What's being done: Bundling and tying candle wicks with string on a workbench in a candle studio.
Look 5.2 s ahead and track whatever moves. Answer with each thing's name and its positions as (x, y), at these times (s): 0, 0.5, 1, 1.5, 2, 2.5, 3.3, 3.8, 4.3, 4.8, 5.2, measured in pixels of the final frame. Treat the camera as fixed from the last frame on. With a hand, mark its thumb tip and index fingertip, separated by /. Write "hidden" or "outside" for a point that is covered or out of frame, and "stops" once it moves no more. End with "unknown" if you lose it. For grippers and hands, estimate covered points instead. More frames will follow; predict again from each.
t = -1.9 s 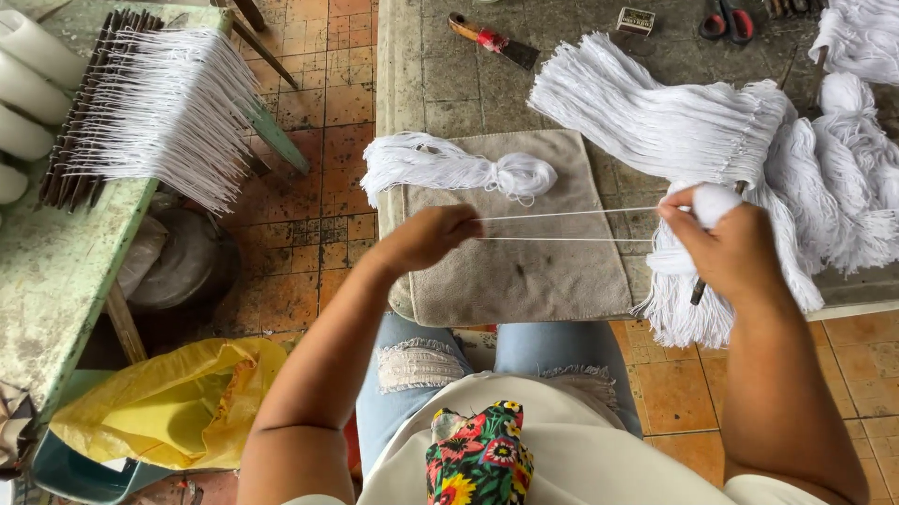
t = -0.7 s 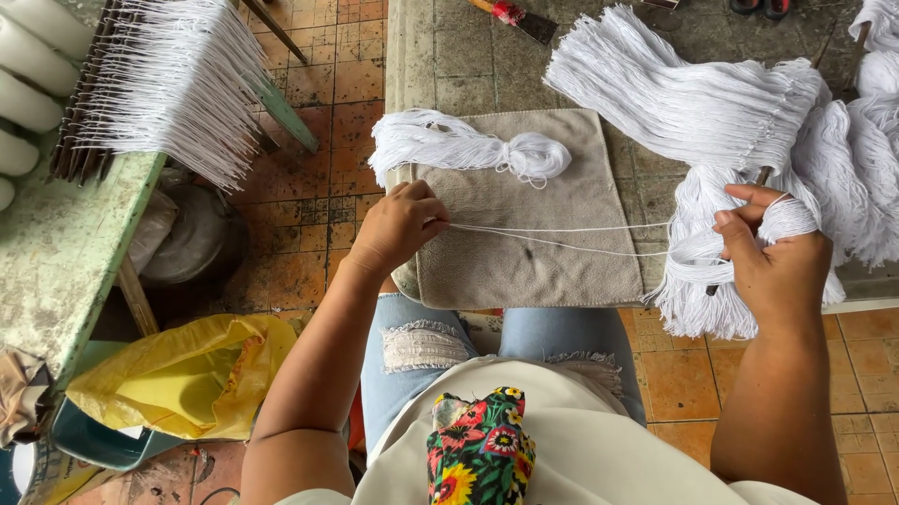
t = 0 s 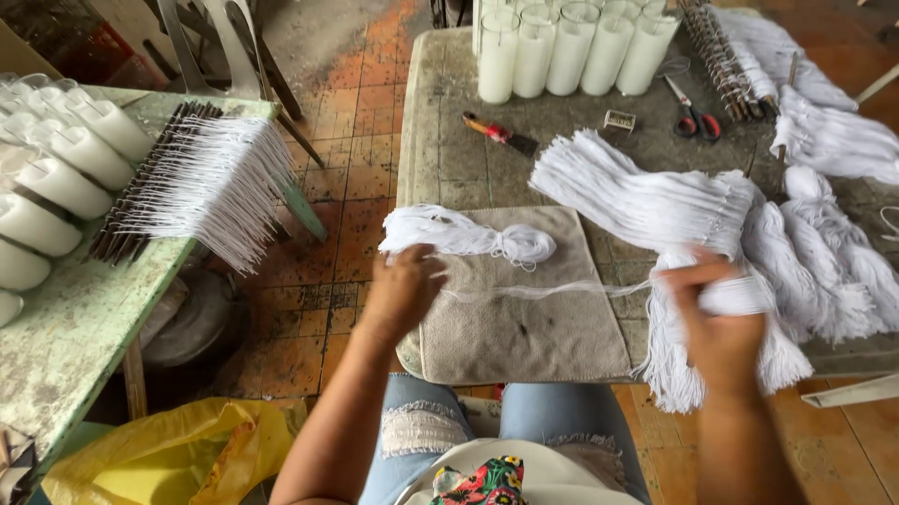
small bunch of looped white wicks: (730, 296) (605, 337) (547, 350) (586, 311) (599, 317) (583, 300) (614, 305) (679, 416) (730, 503) (692, 476) (695, 486)
single white wick string: (541, 290) (535, 316) (540, 324) (541, 305) (542, 302) (545, 299) (575, 286) hidden hidden hidden hidden
left hand: (448, 275)/(450, 277) (552, 315)/(551, 304) (554, 334)/(556, 331) (537, 311)/(534, 307) (540, 307)/(535, 304) (539, 304)/(532, 302) (533, 301)/(535, 300) (493, 291)/(490, 292) (502, 303)/(499, 299) stops
right hand: (661, 280)/(671, 272) (551, 309)/(567, 276) (538, 326)/(522, 312) (547, 303)/(544, 309) (549, 307)/(547, 304) (572, 292)/(561, 306) (656, 260)/(624, 229) unknown

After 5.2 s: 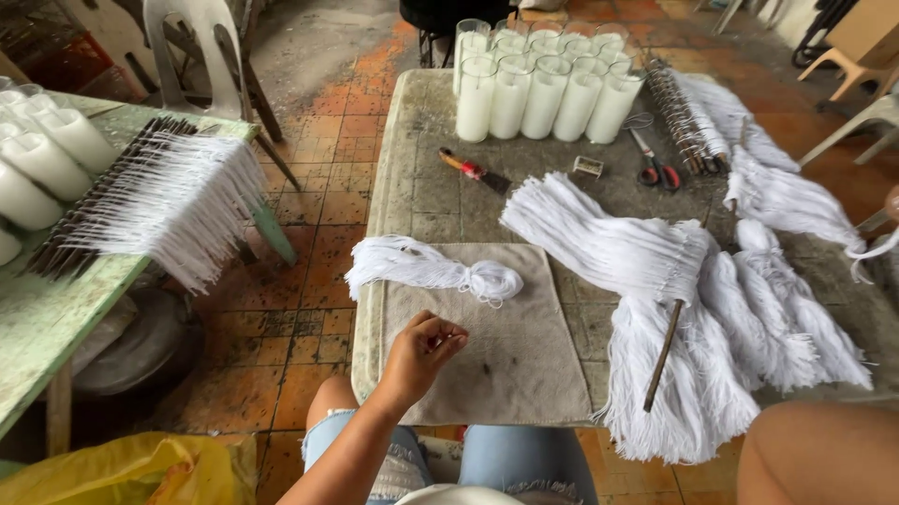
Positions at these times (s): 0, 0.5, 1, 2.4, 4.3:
small bunch of looped white wicks: outside outside outside (547, 356) (566, 370)
single white wick string: hidden hidden hidden (472, 308) (475, 367)
left hand: (465, 340)/(462, 338) (468, 335)/(467, 333) (491, 313)/(489, 309) (453, 308)/(454, 312) outside

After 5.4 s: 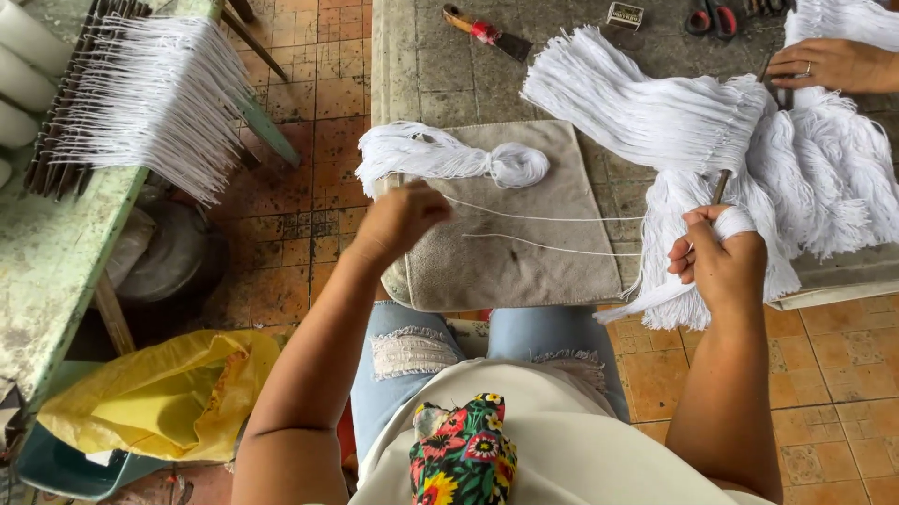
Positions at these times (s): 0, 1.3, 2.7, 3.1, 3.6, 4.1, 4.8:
small bunch of looped white wicks: (709, 245) (720, 271) (569, 274) (527, 302) (560, 288) (569, 294) (546, 312)
single white wick string: (548, 220) (555, 205) (542, 225) (536, 268) (541, 247) (546, 247) (514, 259)
left hand: (450, 214)/(448, 214) (430, 194)/(425, 187) (533, 231)/(528, 229) (550, 280)/(556, 274) (526, 247)/(531, 250) (542, 253)/(538, 248) (541, 250)/(542, 248)
right hand: (692, 216)/(687, 221) (735, 230)/(730, 224) (564, 227)/(561, 223) (538, 246)/(518, 243) (547, 244)/(547, 240) (568, 253)/(560, 247) (500, 332)/(512, 325)

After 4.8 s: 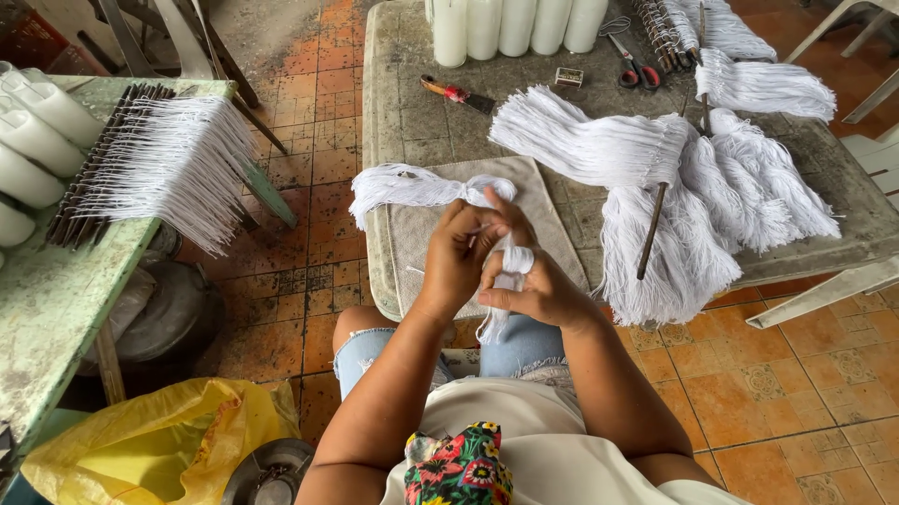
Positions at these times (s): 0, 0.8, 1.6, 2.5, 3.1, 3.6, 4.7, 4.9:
wooden stick strung with white wicks: (618, 150) (618, 150) (621, 148) outside (496, 89) (473, 121) (432, 179) (434, 181)
small bunch of looped white wicks: (511, 274) (509, 267) (795, 281) (678, 164) (597, 84) (529, 132) (647, 143) (637, 150)
single white wick string: (480, 231) (480, 275) hidden hidden hidden hidden hidden hidden
left hand: (502, 224)/(503, 222) (494, 241)/(504, 236) (675, 247)/(662, 201) outside (325, 57)/(339, 68) (476, 55)/(445, 82) (403, 152)/(372, 165) (412, 159)/(381, 168)
right hand: (474, 295)/(484, 288) (502, 257)/(510, 257) outside unknown

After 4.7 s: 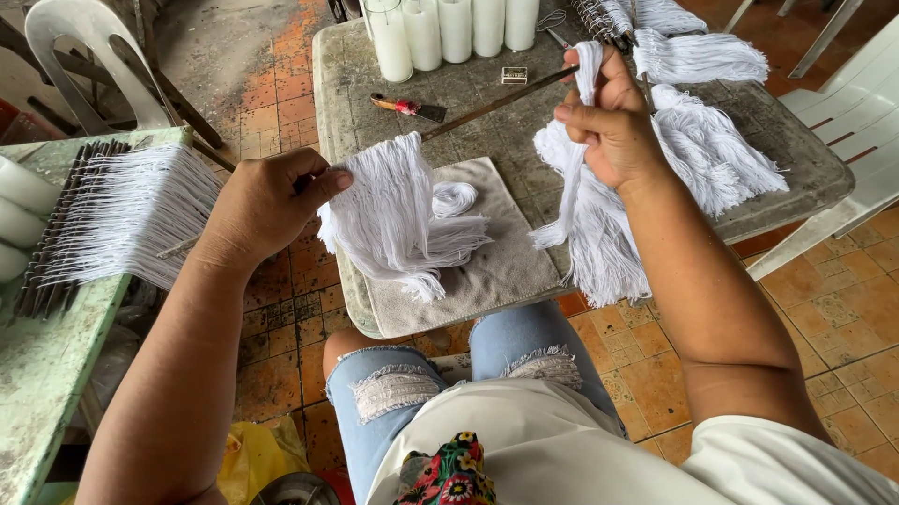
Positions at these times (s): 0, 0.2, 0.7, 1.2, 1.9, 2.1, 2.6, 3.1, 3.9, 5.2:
wooden stick strung with white wicks: (391, 196) (393, 198) (416, 215) (429, 186) (616, 58) (616, 66) (587, 168) stops
small bunch of looped white wicks: (579, 133) (571, 141) (537, 180) (509, 159) hidden hidden hidden hidden hidden hidden
left hand: (347, 177)/(320, 194) (357, 182)/(330, 195) (377, 198)/(367, 216) (388, 179)/(395, 143) (556, 19)/(516, 8) (524, 71)/(532, 19) (478, 173)/(489, 167) (437, 212)/(439, 183) (429, 203)/(426, 180) (433, 200)/(418, 164)
right hand: (558, 112)/(574, 58) (544, 121)/(567, 72) (528, 176)/(528, 141) (469, 167)/(492, 67) (617, 111)/(686, 36) (703, 149)/(745, 61) (628, 196)/(621, 136) (520, 246)/(520, 233) (448, 207)/(444, 202) (432, 201)/(435, 198)

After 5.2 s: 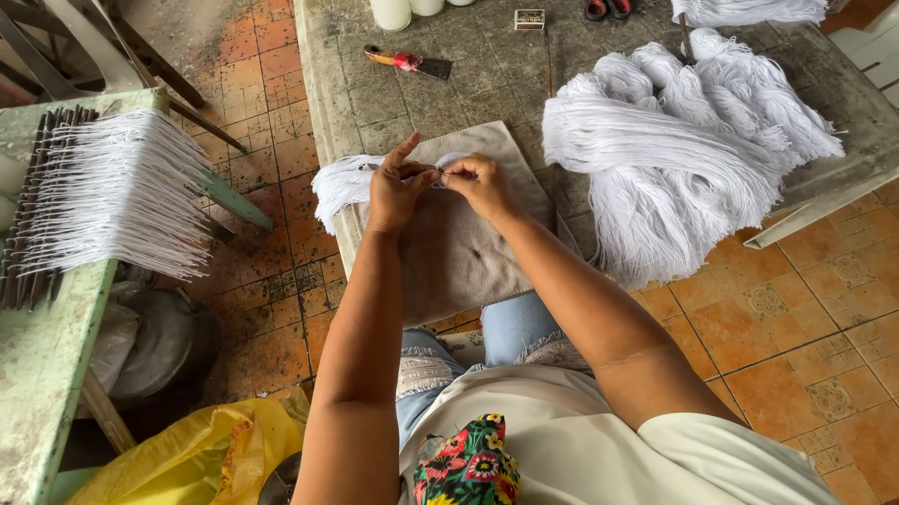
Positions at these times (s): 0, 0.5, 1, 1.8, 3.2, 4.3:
single white wick string: (438, 171) (461, 164) (471, 176) (491, 199) (476, 249) (463, 254)
left hand: (441, 177)/(422, 136) (437, 174)/(434, 140) (437, 175)/(438, 155) (436, 215)/(437, 218) (368, 262)/(363, 266) (453, 219)/(463, 203)
right hand: (440, 178)/(443, 175) (475, 137)/(479, 144) outside (567, 165)/(562, 172) (582, 221)/(587, 224) (503, 225)/(505, 181)

